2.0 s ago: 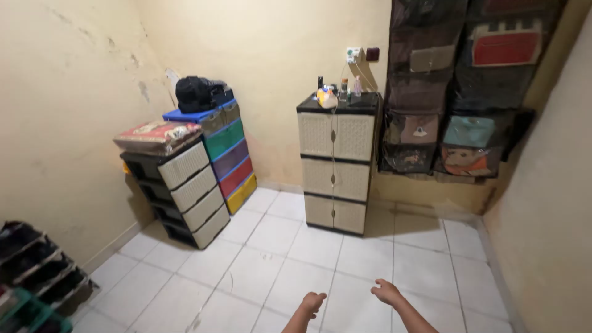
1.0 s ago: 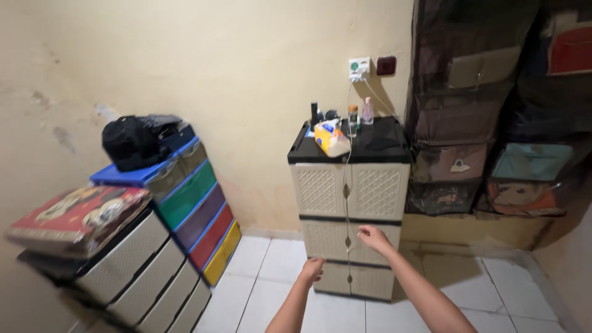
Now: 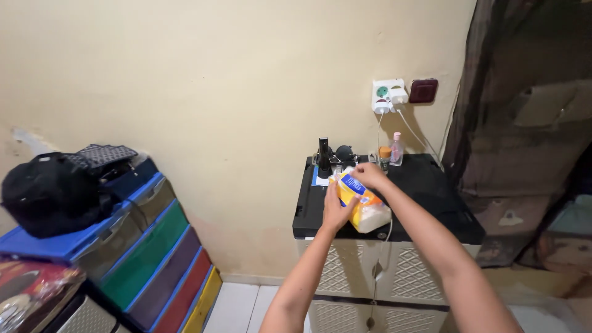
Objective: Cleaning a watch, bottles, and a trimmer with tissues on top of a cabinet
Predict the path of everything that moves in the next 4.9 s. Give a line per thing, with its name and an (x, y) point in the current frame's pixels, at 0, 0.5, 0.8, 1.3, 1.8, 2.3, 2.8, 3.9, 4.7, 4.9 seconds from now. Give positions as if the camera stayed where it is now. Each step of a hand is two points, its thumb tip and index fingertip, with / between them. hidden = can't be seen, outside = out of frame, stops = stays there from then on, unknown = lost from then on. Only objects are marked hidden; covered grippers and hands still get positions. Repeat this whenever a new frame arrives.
yellow tissue pack: (364, 203) (356, 198) (356, 207) (357, 202) (358, 202) (357, 201) (358, 201) (128, 258) (17, 276) outside
white tissues: hidden (375, 130) (364, 190) (390, 118) (471, 198) (460, 214) (414, 192) (183, 231) (92, 267) (70, 271)
small black cloth: (417, 194) (417, 194) (417, 194) (417, 194) (417, 194) (418, 193) (389, 160) (158, 222) hidden hidden
left hand: (360, 194)/(337, 180) (355, 200)/(340, 187) (354, 200)/(343, 188) (354, 201)/(344, 191) (354, 203)/(334, 188) (346, 191)/(329, 198) (338, 197)/(340, 203) (107, 272)/(113, 270) outside/(8, 294) outside
right hand: (350, 174)/(352, 176) (386, 114)/(386, 117) (343, 177)/(345, 178) (417, 112)/(418, 102) (436, 179)/(430, 182) (423, 201)/(425, 198) (396, 161)/(397, 156) (154, 219)/(157, 217) (38, 267)/(46, 266) (7, 271)/(16, 268)

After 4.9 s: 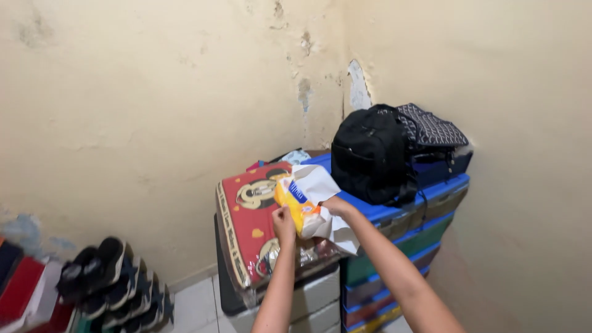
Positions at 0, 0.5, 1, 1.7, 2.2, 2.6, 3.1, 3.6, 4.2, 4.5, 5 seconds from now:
white tissues: (340, 233) (389, 233) outside hidden hidden hidden hidden hidden hidden hidden hidden
left hand: (287, 205)/(285, 209) (370, 199)/(354, 180) outside outside unknown
right hand: (308, 202)/(311, 199) (377, 192)/(374, 191) (583, 331)/(585, 325) unknown

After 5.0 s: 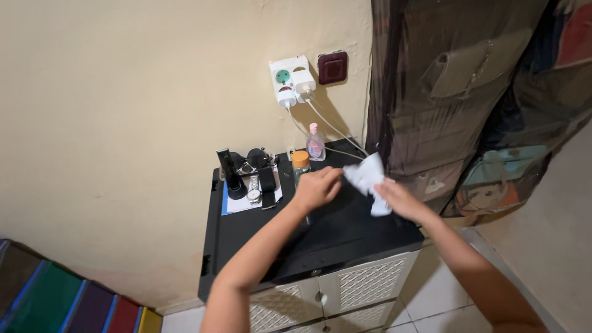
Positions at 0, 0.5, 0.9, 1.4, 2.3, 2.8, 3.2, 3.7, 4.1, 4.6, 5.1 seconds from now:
white tissues: (370, 180) (349, 185) (344, 176) (343, 177) (343, 176) (345, 176) (346, 177) (345, 176) (345, 176) (331, 200) (322, 193)
clear bottle with orange cap: (301, 167) (299, 175) (300, 175) (293, 175) (296, 175) (297, 174) (298, 174) (296, 174) (296, 174) (280, 167) (276, 167)
left hand: (339, 182)/(343, 173) (300, 187)/(284, 163) (305, 191)/(292, 169) (299, 189)/(285, 171) (300, 190)/(288, 172) (301, 193)/(291, 176) (301, 193)/(291, 177) (301, 193)/(291, 177) (301, 193)/(291, 177) (288, 181)/(275, 170) (286, 180)/(272, 169)
right hand: (375, 188)/(370, 191) (327, 203)/(327, 192) (315, 186)/(321, 177) (319, 188)/(323, 178) (322, 188)/(325, 178) (324, 188)/(325, 178) (324, 188)/(325, 178) (324, 188)/(325, 178) (324, 187)/(325, 178) (312, 219)/(310, 206) (300, 215)/(300, 201)

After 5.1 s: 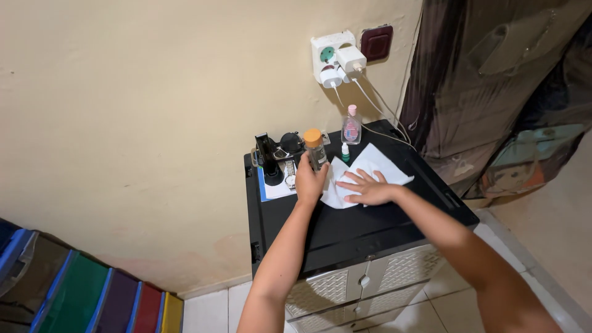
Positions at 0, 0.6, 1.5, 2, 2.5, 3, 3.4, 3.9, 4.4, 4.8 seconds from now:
white tissues: (364, 176) (395, 176) (388, 176) (396, 163) (357, 169) (384, 176) (419, 192) (385, 207) (345, 188) (337, 182)
clear bottle with orange cap: (315, 151) (315, 150) (328, 156) (333, 155) (337, 158) (336, 156) (355, 157) (388, 154) stops
left hand: (328, 164)/(311, 153) (329, 163)/(312, 154) (336, 171)/(320, 156) (339, 172)/(326, 158) (351, 170)/(335, 165) (349, 167)/(334, 160) (364, 172)/(349, 160) (383, 178)/(370, 157) (286, 201)/(280, 194) (276, 194)/(274, 192)
right hand: (343, 198)/(339, 185) (379, 197)/(375, 178) (370, 194)/(369, 177) (382, 174)/(378, 164) (352, 158)/(351, 162) (365, 196)/(360, 186) (405, 212)/(398, 193) (368, 231)/(359, 216) (338, 202)/(331, 190) (323, 195)/(323, 181)

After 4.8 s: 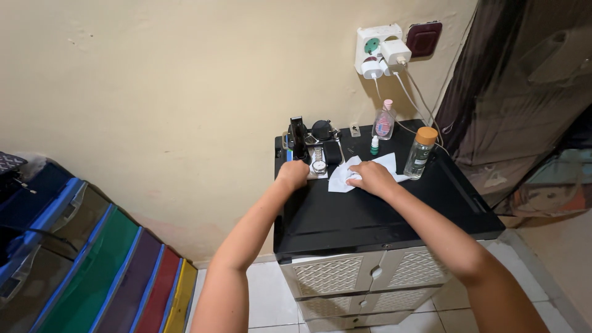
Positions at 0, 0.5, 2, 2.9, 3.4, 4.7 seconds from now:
white tissues: (364, 172) (369, 166) (400, 180) (363, 170) (356, 179) (308, 134)
blue and white notebook: (312, 172) (314, 172) (322, 225) stops
silver wristwatch: (318, 165) (320, 165) (327, 216) stops
dark sunglasses: (314, 131) (314, 133) (316, 173) (317, 172) (312, 170) (316, 175)
black strap band: (332, 155) (333, 156) (345, 207) stops
left hand: (302, 177)/(300, 175) (306, 177)/(305, 176) (285, 219)/(284, 219) (288, 173)/(285, 170) (286, 175)/(284, 174) (288, 180)/(286, 176)
right hand: (349, 183)/(350, 169) (345, 175)/(344, 171) (372, 160)/(367, 158) (330, 155)/(334, 152) (324, 154)/(322, 155) (297, 152)/(293, 147)

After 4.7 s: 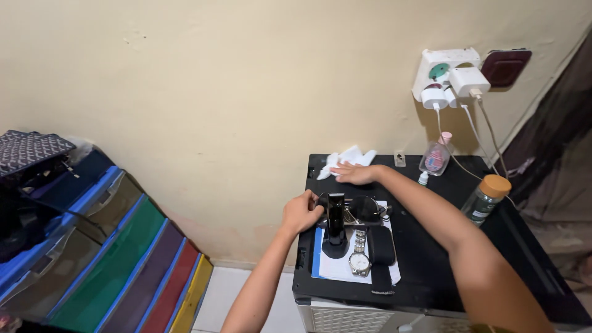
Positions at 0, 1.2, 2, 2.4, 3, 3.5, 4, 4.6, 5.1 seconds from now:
white tissues: (347, 160) (350, 165) (357, 161) (383, 169) (419, 165) (373, 187) (371, 169) (354, 157) (327, 156)
right hand: (332, 178)/(328, 170) (332, 186)/(336, 173) (333, 178)/(341, 164) (377, 189)/(373, 176) (397, 157)/(401, 158) (351, 183)/(349, 185) (353, 153)/(359, 153) (334, 175)/(335, 163) (316, 170)/(313, 162)

